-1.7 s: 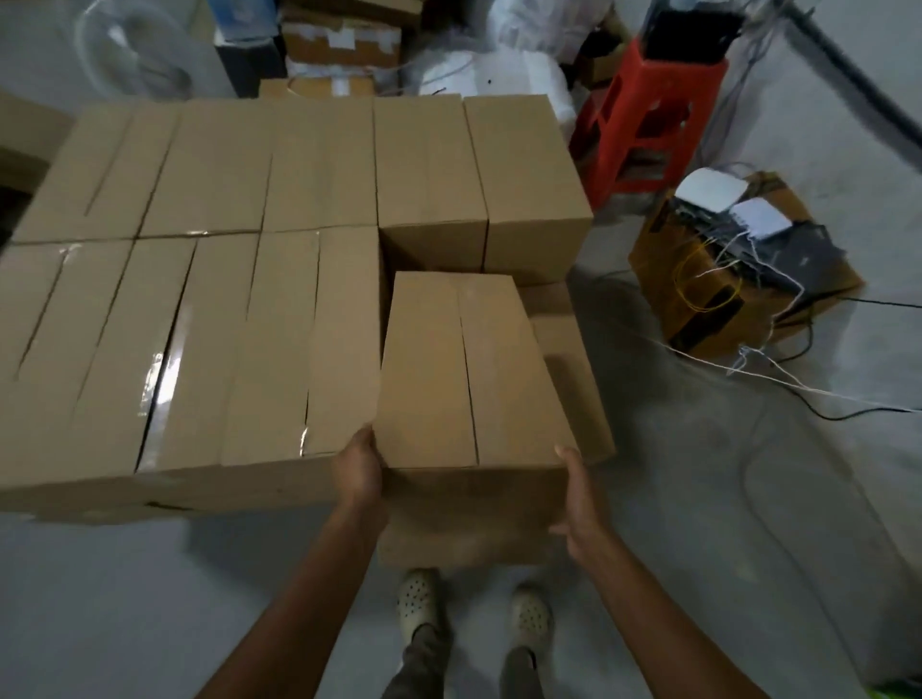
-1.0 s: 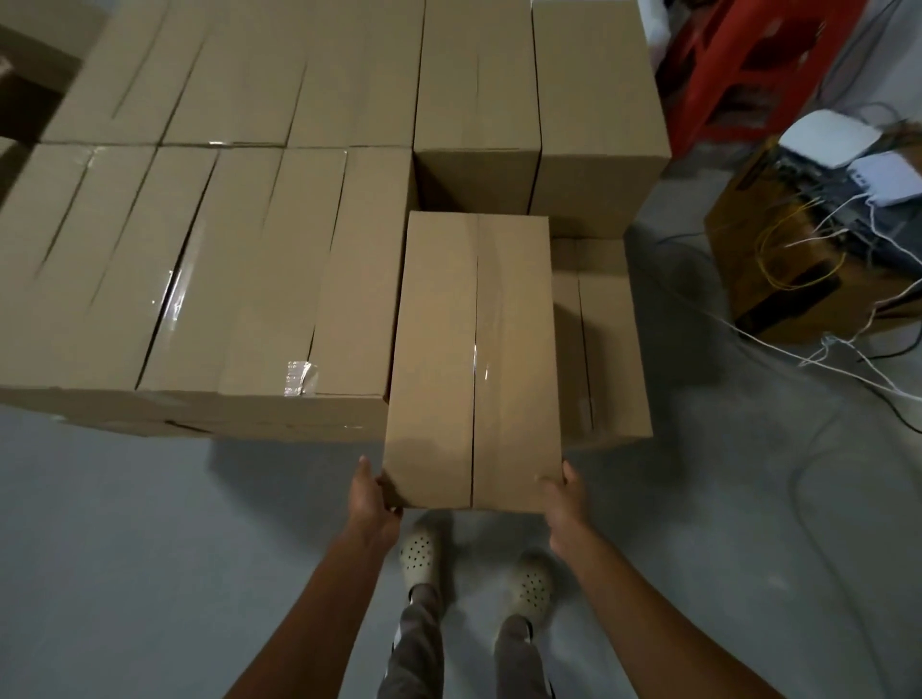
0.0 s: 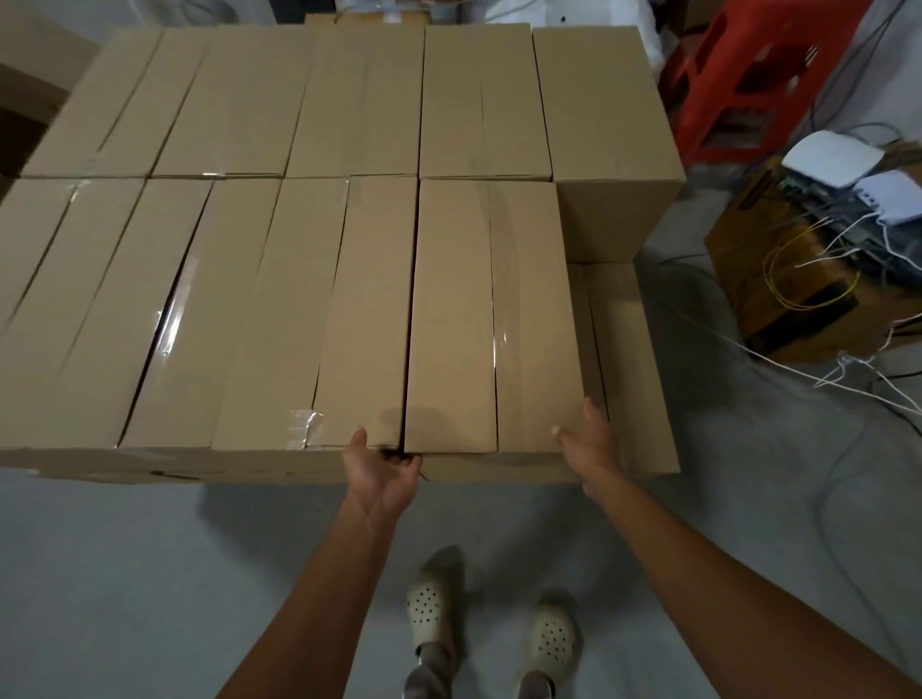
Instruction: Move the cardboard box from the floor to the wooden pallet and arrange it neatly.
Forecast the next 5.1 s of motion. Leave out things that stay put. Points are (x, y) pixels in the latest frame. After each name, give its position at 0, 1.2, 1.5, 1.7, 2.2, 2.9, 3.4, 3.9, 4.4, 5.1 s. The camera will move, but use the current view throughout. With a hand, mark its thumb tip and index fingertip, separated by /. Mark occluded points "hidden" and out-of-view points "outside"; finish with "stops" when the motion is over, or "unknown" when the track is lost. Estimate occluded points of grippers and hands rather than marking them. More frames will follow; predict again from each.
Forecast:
left hand: (370, 426)/(405, 431) (446, 453)/(405, 398) (445, 454)/(403, 378) (453, 406)/(394, 332) outside/(5, 663) outside outside outside outside outside
right hand: (557, 429)/(591, 398) (537, 464)/(583, 396) (522, 430)/(565, 367) (520, 396)/(575, 326) outside/(492, 531) outside outside outside outside outside

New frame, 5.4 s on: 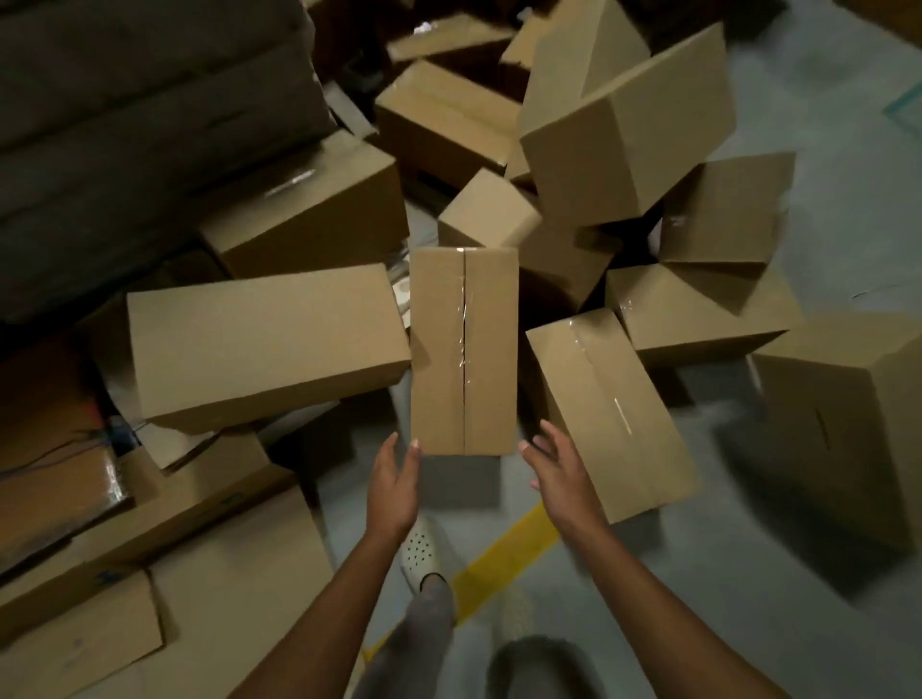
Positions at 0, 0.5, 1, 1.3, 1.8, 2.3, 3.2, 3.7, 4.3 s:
taped brown cardboard box: (464, 350) (464, 350) (471, 342) (486, 344) (511, 410) (531, 488) hidden hidden hidden
left hand: (415, 440)/(396, 434) (409, 418)/(411, 431) (398, 415)/(418, 414) (403, 360)/(424, 370) (389, 222)/(411, 252) (353, 172)/(463, 287) unknown
right hand: (517, 444)/(537, 422) (504, 419)/(518, 418) (503, 437)/(505, 425) (531, 402)/(542, 396) (667, 331)/(670, 294) (865, 638)/outside unknown

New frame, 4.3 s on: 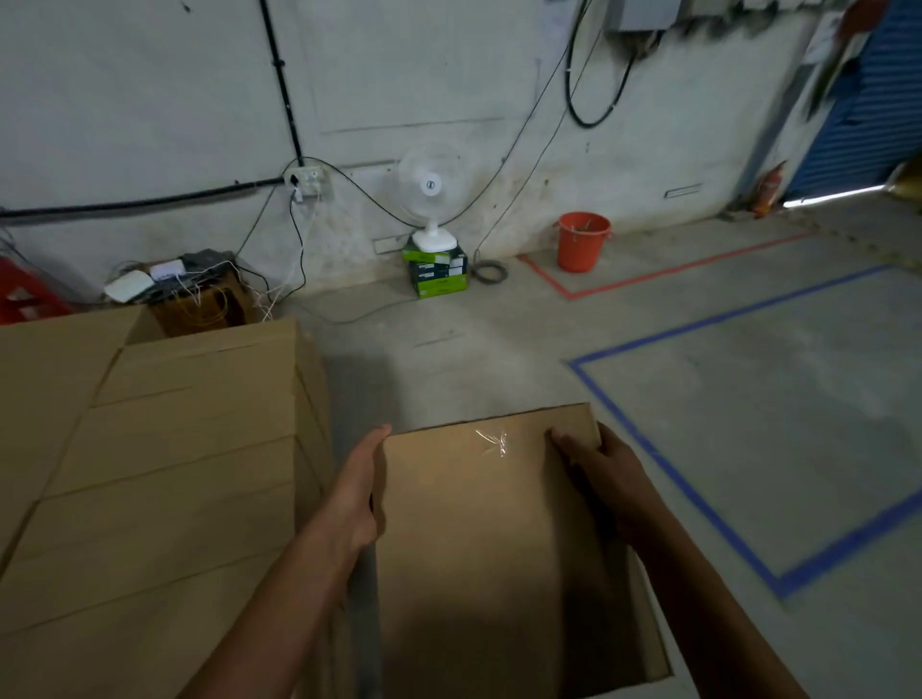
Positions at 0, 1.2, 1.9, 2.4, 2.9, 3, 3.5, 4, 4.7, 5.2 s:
taped brown cardboard box: (507, 555) (416, 244) (337, 225) (310, 252) (288, 282) (288, 288) (276, 303) (235, 316) (226, 317) (227, 314)
left hand: (397, 423)/(417, 440) (365, 240)/(374, 236) (329, 217)/(316, 216) (306, 241)/(300, 252) (321, 291)/(324, 286) (328, 296)/(331, 287) (321, 313)/(325, 302) (288, 322)/(287, 327) (285, 326)/(283, 327) (298, 308)/(267, 311)
right hand: (553, 422)/(563, 419) (422, 206)/(423, 215) (350, 192)/(345, 196) (323, 217)/(317, 221) (327, 256)/(319, 259) (326, 262)/(324, 268) (312, 277)/(315, 282) (284, 286)/(279, 289) (285, 286)/(273, 288) (296, 291)/(265, 285)

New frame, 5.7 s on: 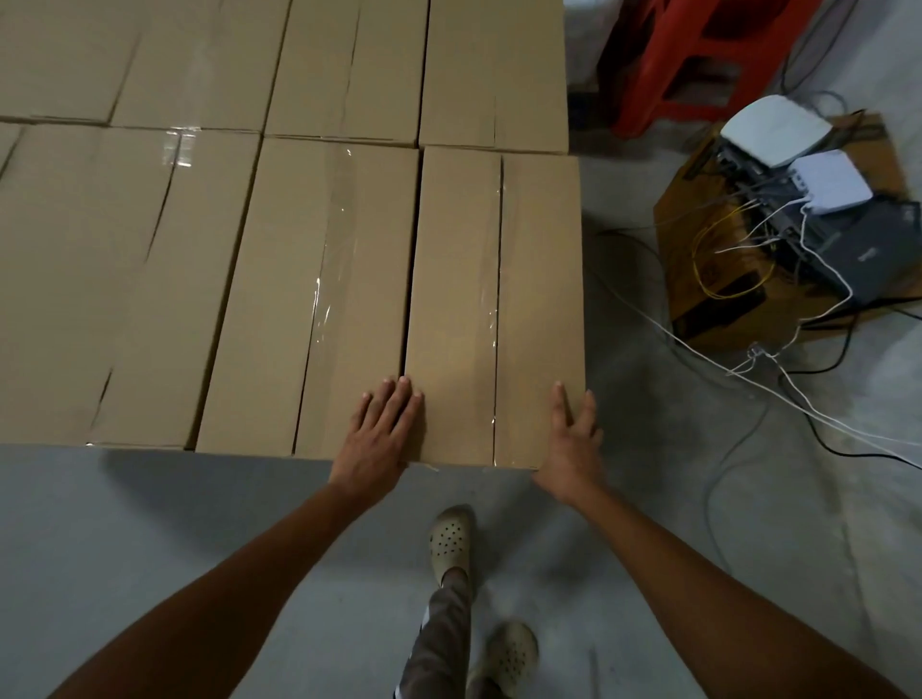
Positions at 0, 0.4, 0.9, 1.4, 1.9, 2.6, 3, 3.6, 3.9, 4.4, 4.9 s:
left hand: (405, 473)/(409, 391) (421, 479)/(407, 398) (441, 451)/(409, 391) (446, 419)/(402, 352) outside outside outside outside outside outside outside
right hand: (540, 468)/(558, 382) (537, 474)/(540, 392) (508, 476)/(545, 381) (522, 405)/(575, 344) outside outside outside outside outside outside outside

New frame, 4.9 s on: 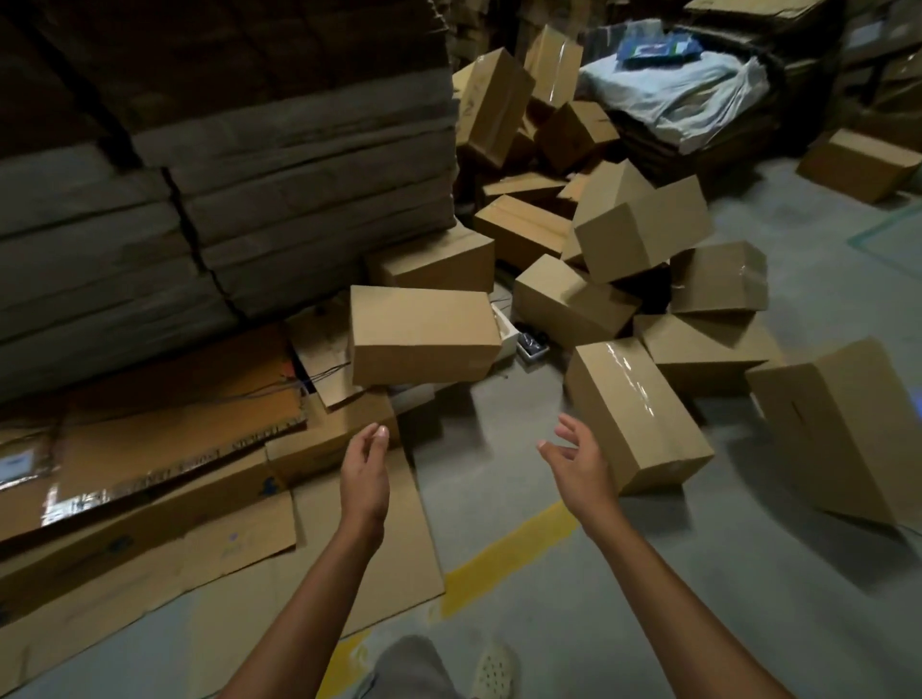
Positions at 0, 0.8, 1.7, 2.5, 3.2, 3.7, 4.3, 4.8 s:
taped brown cardboard box: (424, 333) (424, 333) (412, 332) (399, 331) (320, 443) outside outside hidden
left hand: (382, 425)/(378, 417) (433, 272)/(434, 287) (449, 331)/(463, 349) (419, 324)/(416, 328) (226, 468)/(243, 444) outside unknown
right hand: (541, 437)/(557, 413) (530, 245)/(535, 238) (484, 287)/(486, 282) (467, 265)/(452, 270) (278, 314)/(265, 312) (76, 506)/(117, 507) unknown

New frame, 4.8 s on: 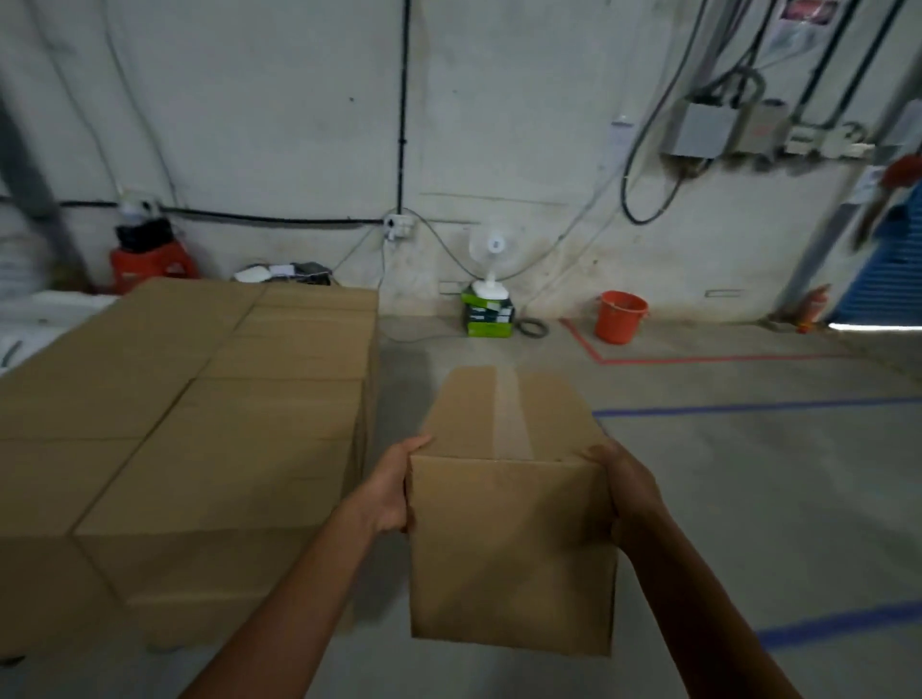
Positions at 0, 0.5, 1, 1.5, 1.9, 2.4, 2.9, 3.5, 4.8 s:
taped brown cardboard box: (510, 497) (385, 330) (243, 299) (112, 307) (55, 317) outside outside outside (55, 303)
left hand: (440, 440)/(460, 467) (335, 341)/(345, 352) (202, 350)/(189, 349) (60, 349)/(50, 358) (15, 367)/(7, 376) outside outside outside (83, 338)/(9, 347)
right hand: (591, 461)/(588, 460) (440, 318)/(443, 319) (287, 284)/(285, 291) (164, 300)/(161, 308) (116, 306)/(113, 312) (35, 363)/(36, 364) (45, 364)/(61, 365) (56, 367)/(48, 354) (117, 309)/(100, 296)

